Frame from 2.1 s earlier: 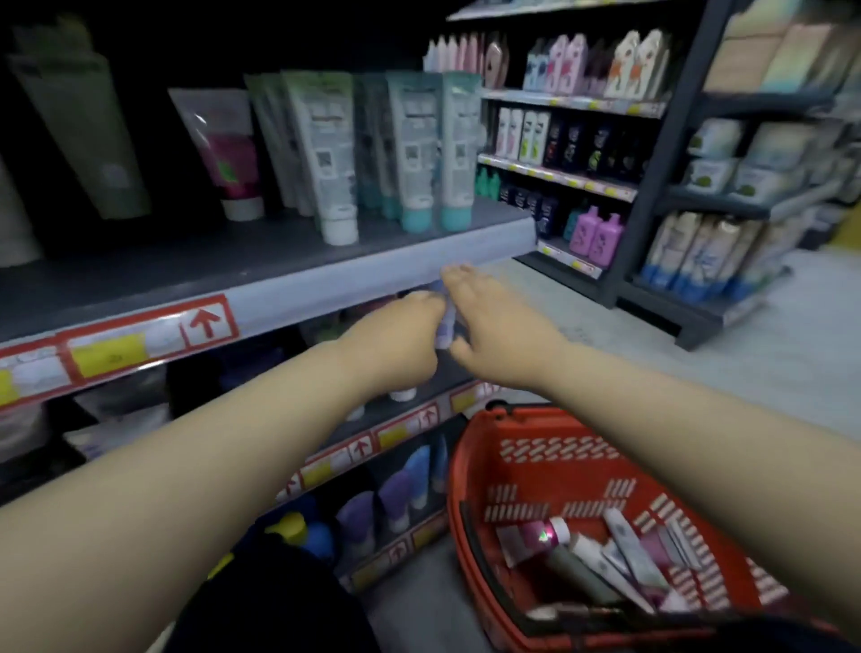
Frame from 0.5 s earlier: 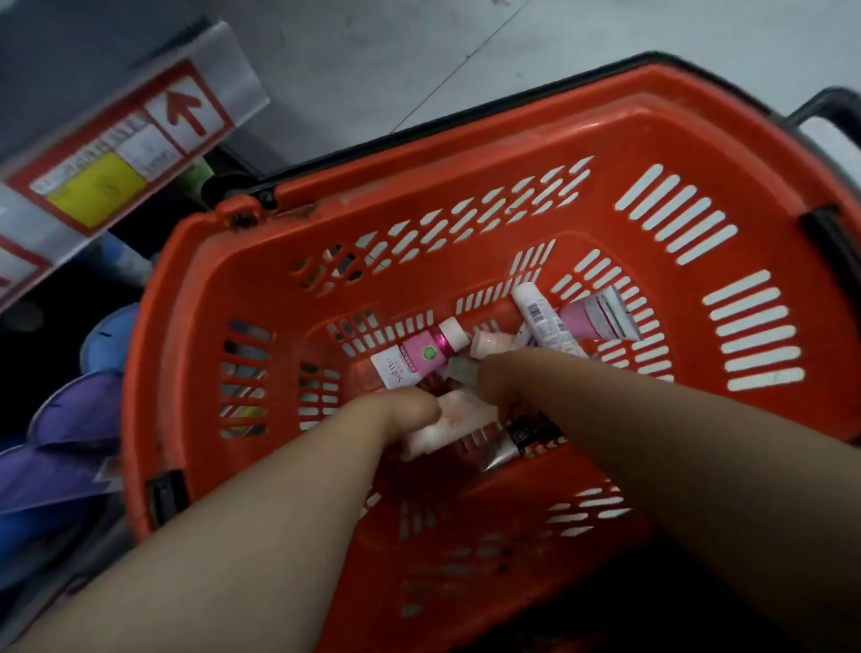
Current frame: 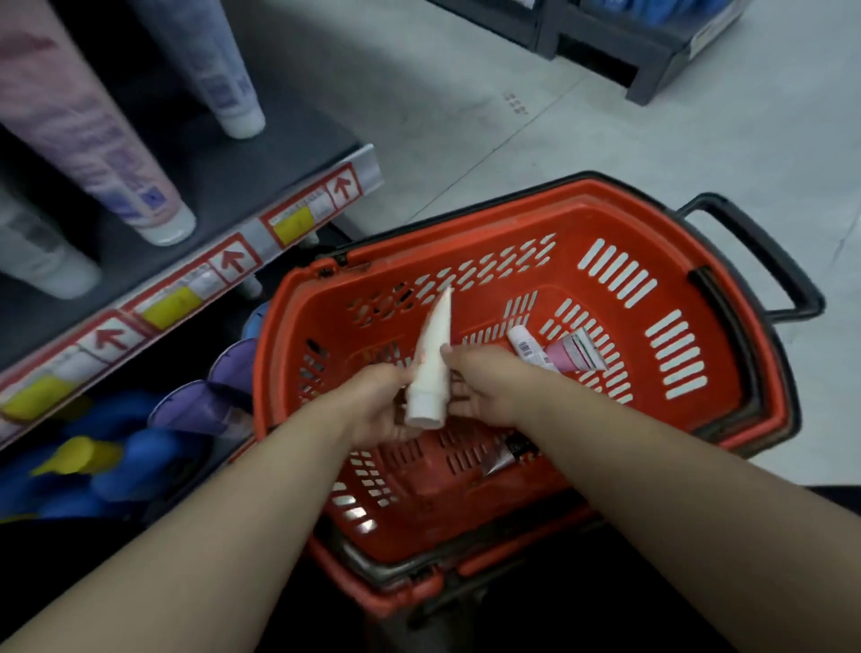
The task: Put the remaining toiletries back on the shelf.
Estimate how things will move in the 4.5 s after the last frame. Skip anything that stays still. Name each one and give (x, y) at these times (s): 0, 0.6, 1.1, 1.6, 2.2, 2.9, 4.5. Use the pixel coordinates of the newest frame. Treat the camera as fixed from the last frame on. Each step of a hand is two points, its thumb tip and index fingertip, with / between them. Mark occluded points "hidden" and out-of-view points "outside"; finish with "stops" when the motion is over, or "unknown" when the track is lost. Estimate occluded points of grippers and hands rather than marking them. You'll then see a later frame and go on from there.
white tube with crown tag: (430, 364) (204, 363) hidden hidden hidden hidden hidden
left hand: (423, 371)/(440, 385) (206, 388)/(263, 377) unknown
right hand: (436, 351)/(427, 361) (292, 351)/(272, 319) unknown

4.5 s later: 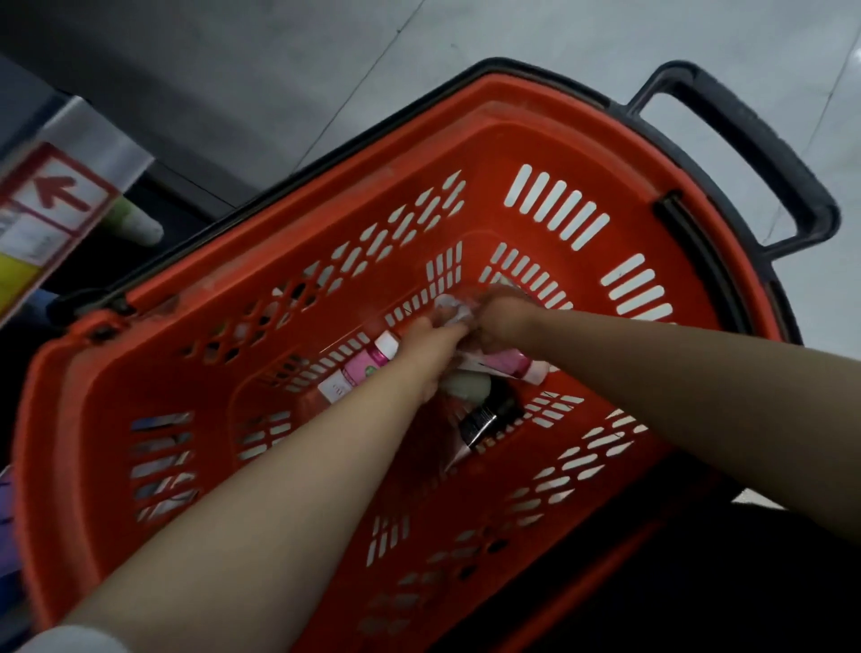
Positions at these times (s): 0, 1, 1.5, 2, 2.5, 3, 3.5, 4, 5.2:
green tube with black cap: (467, 388) (467, 388) (467, 388) (467, 388) (467, 388) (467, 388) (467, 388) (467, 388) (428, 388)
left hand: (469, 325)/(462, 310) outside unknown
right hand: (470, 335)/(460, 329) (35, 588)/outside unknown

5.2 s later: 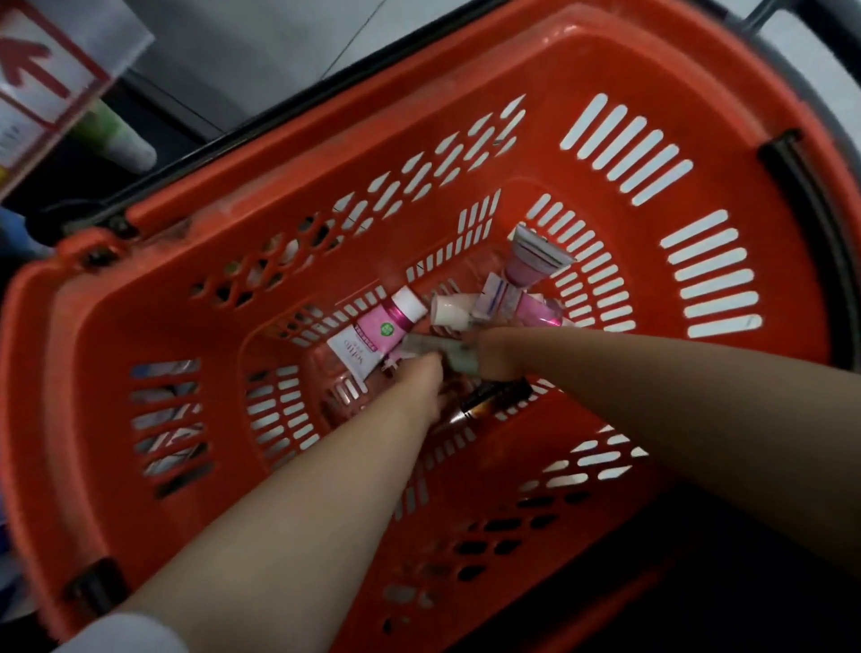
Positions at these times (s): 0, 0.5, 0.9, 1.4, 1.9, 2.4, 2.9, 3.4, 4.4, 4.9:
green tube with black cap: (447, 353) (423, 334) (331, 351) hidden hidden hidden hidden hidden hidden hidden
pink tube with green stripe: (378, 331) (378, 331) (378, 331) (378, 331) (378, 331) (378, 331) (378, 331) (378, 331) (378, 331) (356, 369)
left hand: (445, 355)/(452, 353) (411, 343)/(417, 335) (301, 381)/(300, 354) unknown
right hand: (469, 370)/(467, 347) (455, 357)/(456, 333) (338, 437)/(335, 355) unknown

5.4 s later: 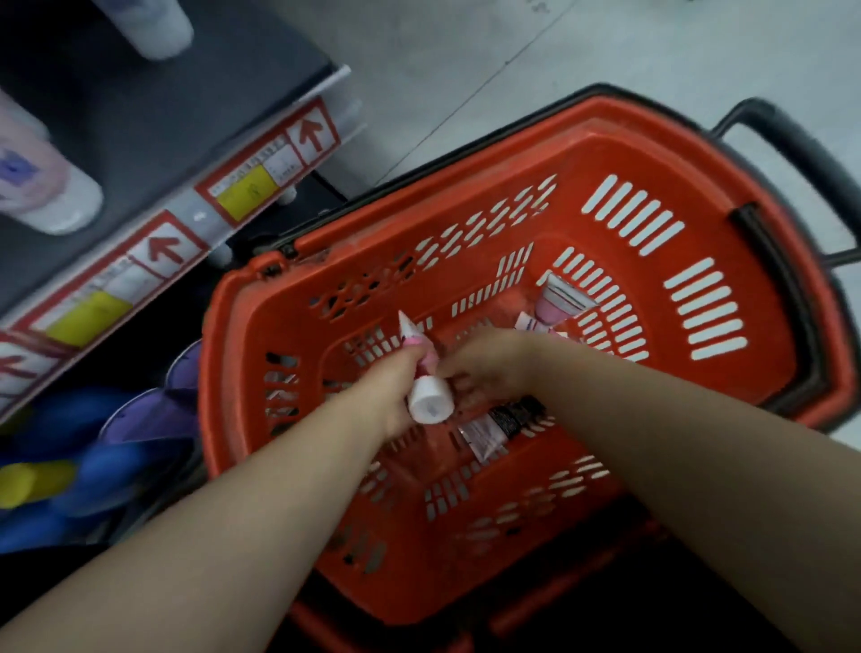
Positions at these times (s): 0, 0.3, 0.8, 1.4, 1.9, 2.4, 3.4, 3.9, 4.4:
pink tube with green stripe: (421, 366) (384, 342) hidden hidden hidden hidden hidden hidden hidden
pink tube with blue stripe: (549, 349) (549, 349) (549, 349) (549, 349) (549, 349) (549, 349) (549, 349) (544, 338) (507, 306)
left hand: (431, 350)/(452, 360) (373, 341)/(395, 323) unknown
right hand: (427, 379)/(431, 376) (391, 363)/(385, 327) unknown

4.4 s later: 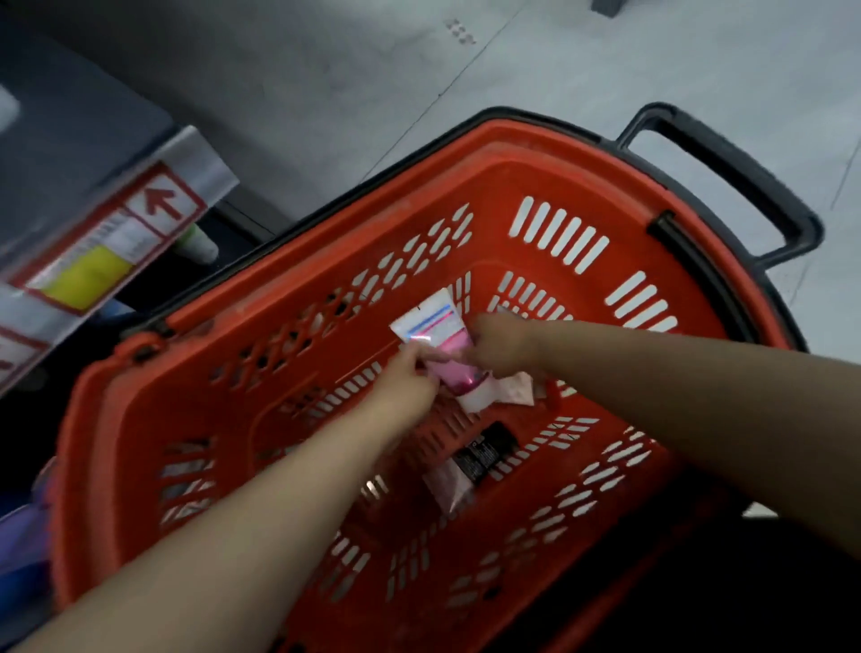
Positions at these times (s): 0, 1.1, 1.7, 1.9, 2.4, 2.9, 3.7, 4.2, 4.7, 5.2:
pink tube with green stripe: (509, 323) (509, 323) (509, 323) (509, 323) (509, 323) (509, 323) (493, 325) (416, 310) outside hidden

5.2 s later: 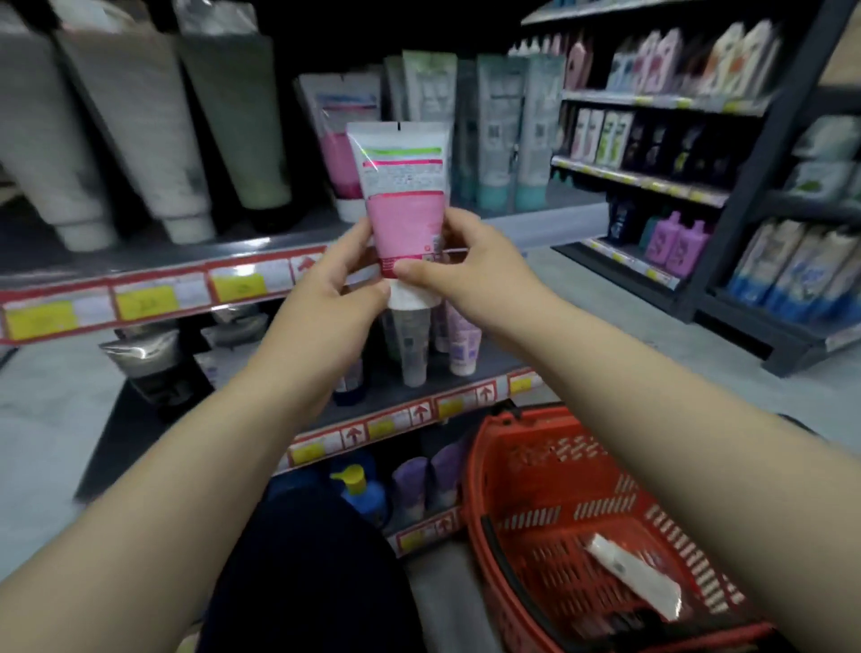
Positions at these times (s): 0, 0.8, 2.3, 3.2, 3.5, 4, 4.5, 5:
pink tube with green stripe: (405, 210) (343, 136) hidden hidden hidden hidden hidden (360, 215)
white tube with crown tag: (636, 576) (636, 576) (636, 576) (596, 548) (598, 563) (578, 514) (552, 445) (493, 430)
left hand: (390, 290)/(396, 207) (332, 215)/(362, 146) (602, 510)/(599, 472) unknown
right hand: (388, 267)/(406, 223) (347, 195)/(369, 169) (612, 513)/(607, 493) (605, 547)/(595, 550) (602, 560)/(591, 564) (605, 517)/(597, 514) (562, 456)/(552, 461) (488, 469)/(484, 443)

